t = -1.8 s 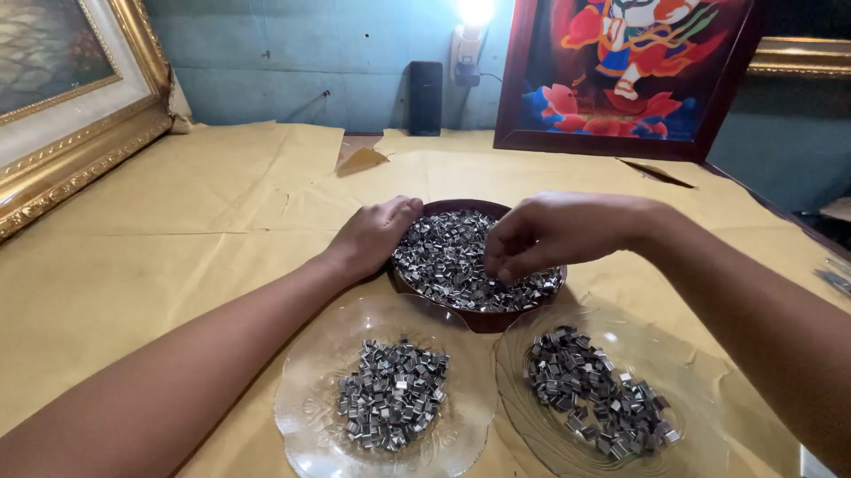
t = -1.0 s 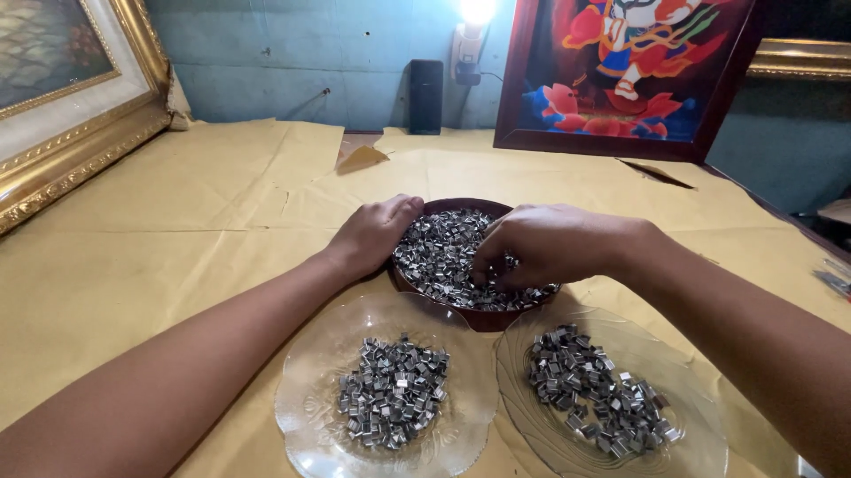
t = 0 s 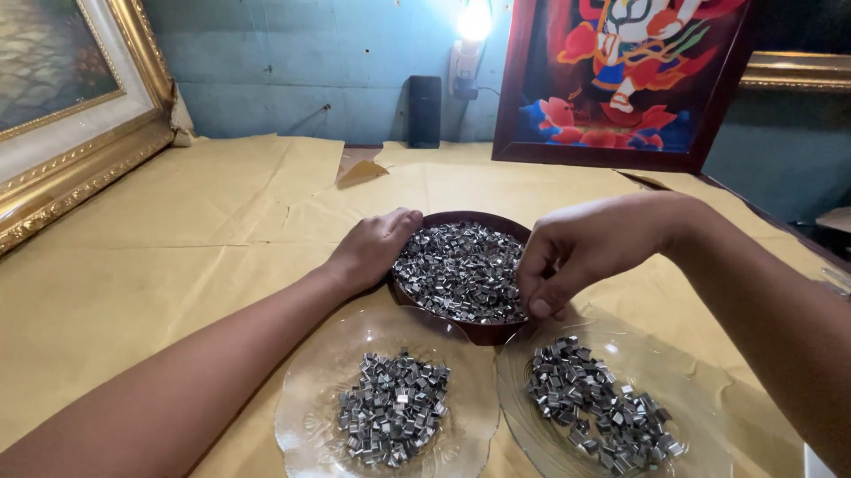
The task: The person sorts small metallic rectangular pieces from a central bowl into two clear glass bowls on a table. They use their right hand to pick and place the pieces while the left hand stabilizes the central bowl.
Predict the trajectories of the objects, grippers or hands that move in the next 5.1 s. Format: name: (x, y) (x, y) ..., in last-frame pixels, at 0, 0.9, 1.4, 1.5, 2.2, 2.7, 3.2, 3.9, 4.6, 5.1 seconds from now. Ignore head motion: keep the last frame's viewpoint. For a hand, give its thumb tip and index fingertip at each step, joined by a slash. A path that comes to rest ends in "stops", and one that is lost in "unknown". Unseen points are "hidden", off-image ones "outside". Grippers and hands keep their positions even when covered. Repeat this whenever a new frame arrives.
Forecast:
small metal rectangular piece: hidden hidden hidden (477, 285) (464, 274) (432, 300) hidden hidden hidden hidden
right hand: (534, 323)/(539, 332) (492, 283)/(492, 277) (483, 280)/(484, 279) (479, 288)/(480, 286) (470, 281)/(477, 277) (440, 300)/(426, 297) (477, 281)/(481, 276) (459, 270)/(454, 288) (455, 295)/(431, 298) (462, 295)/(456, 292)

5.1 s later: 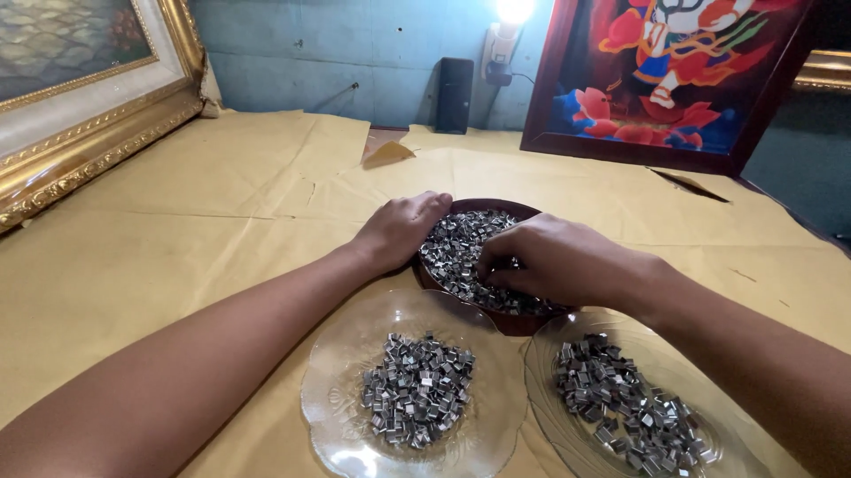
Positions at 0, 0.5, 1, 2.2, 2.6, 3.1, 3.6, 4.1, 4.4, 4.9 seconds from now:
right hand: (492, 283)/(485, 279) (488, 291)/(491, 284) (508, 276)/(507, 269) (503, 273)/(495, 270) (501, 275)/(499, 270) (509, 264)/(504, 263) (512, 271)/(504, 268) (520, 279)/(506, 270) (518, 274)/(505, 271) (508, 272)/(512, 277)

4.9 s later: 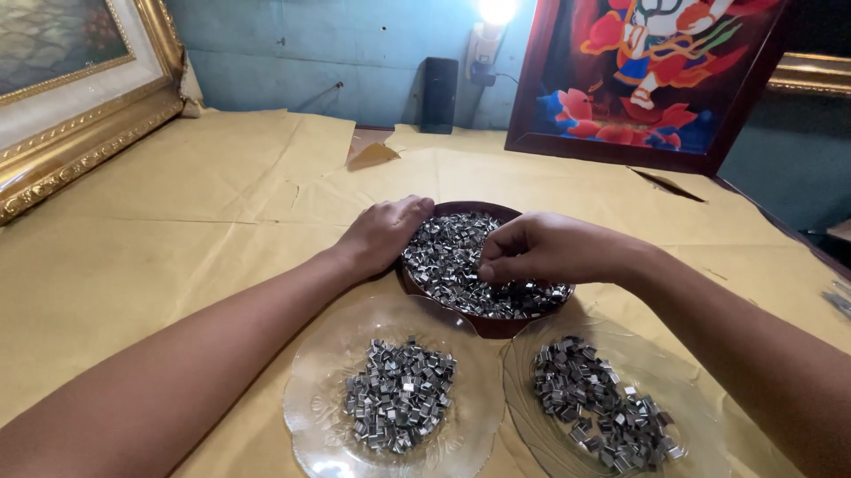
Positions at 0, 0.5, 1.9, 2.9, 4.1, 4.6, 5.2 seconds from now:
small metal rectangular piece: hidden (479, 273) (535, 319) hidden hidden hidden hidden
small metal rectangular piece: hidden hidden hidden hidden hidden (478, 292) (494, 269)
right hand: (484, 277)/(488, 282) (489, 279)/(480, 275) (545, 327)/(541, 326) (503, 256)/(499, 252) (483, 292)/(481, 286) (484, 295)/(477, 288) (498, 277)/(499, 269)

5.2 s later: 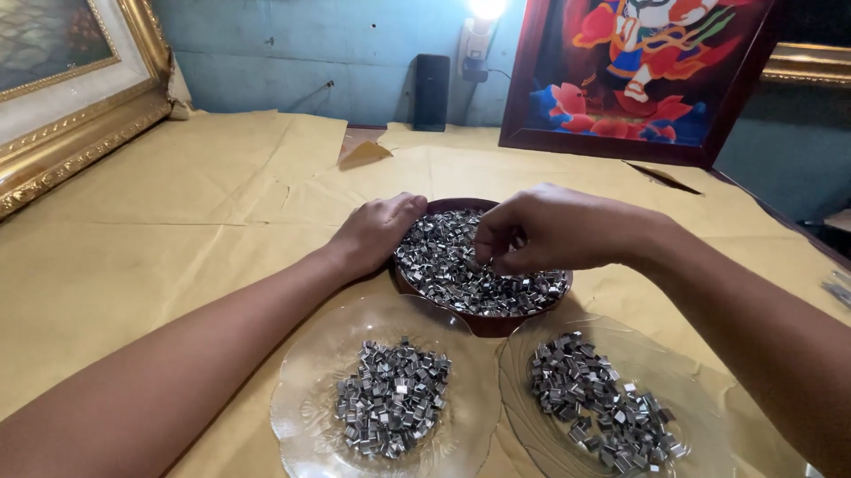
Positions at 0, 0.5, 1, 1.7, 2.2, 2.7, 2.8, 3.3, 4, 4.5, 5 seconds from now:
small metal rectangular piece: (489, 266) (536, 327) hidden hidden hidden hidden hidden hidden hidden hidden hidden
small metal rectangular piece: hidden hidden hidden hidden hidden (508, 286) (507, 288) (495, 284) (439, 402) hidden hidden
right hand: (493, 273)/(494, 265) (552, 326)/(539, 332) (602, 342)/(559, 353) (547, 299)/(523, 293) (516, 272)/(505, 270) (516, 289)/(507, 284) (517, 294)/(506, 288) (498, 289)/(497, 285) (444, 405)/(436, 396) (485, 417)/(461, 423) (489, 449)/(500, 436)

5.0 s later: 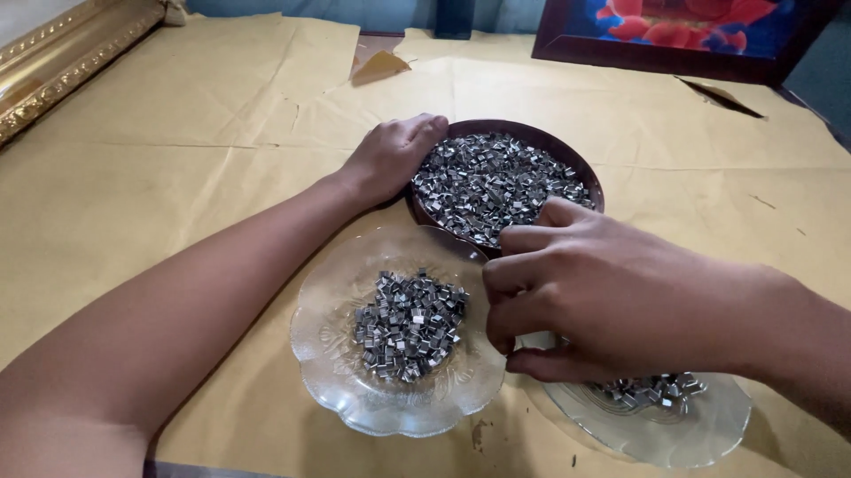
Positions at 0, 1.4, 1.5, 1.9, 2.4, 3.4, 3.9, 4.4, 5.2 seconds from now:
right hand: (504, 366)/(515, 354) (539, 192)/(546, 204) (537, 192)/(537, 205) (541, 199)/(532, 201) (494, 235)/(483, 234) (540, 170)/(514, 175) (528, 188)/(512, 131) (521, 216)/(527, 213) (538, 207)/(542, 199)

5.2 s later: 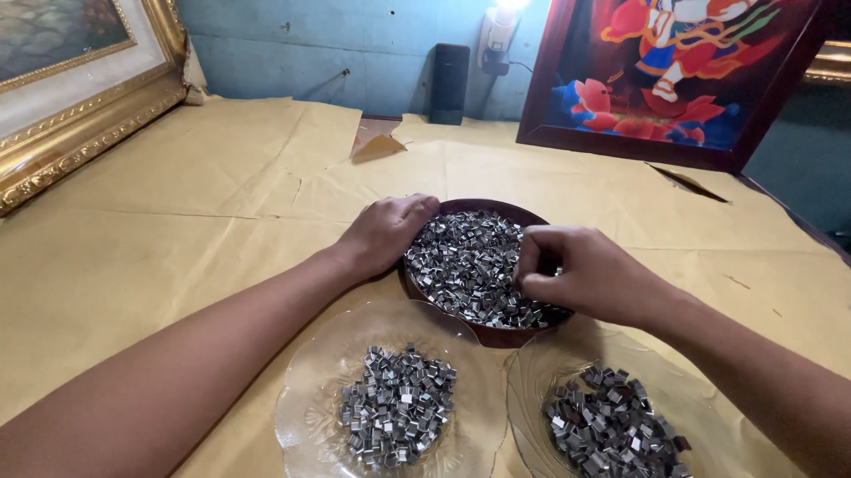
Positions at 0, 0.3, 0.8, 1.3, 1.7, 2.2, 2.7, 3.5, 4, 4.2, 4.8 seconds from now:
small metal rectangular piece: hidden hidden hidden hidden hidden hidden hidden (509, 298) (500, 288) (502, 280) (486, 305)
right hand: (523, 289)/(527, 282) (495, 279)/(480, 269) (517, 303)/(500, 295) (505, 302)/(505, 295) (506, 290)/(508, 288) (501, 308)/(496, 302) (502, 310)/(500, 305) (508, 305)/(521, 294) (512, 288)/(493, 285) (510, 281)/(495, 280) (492, 307)/(481, 301)

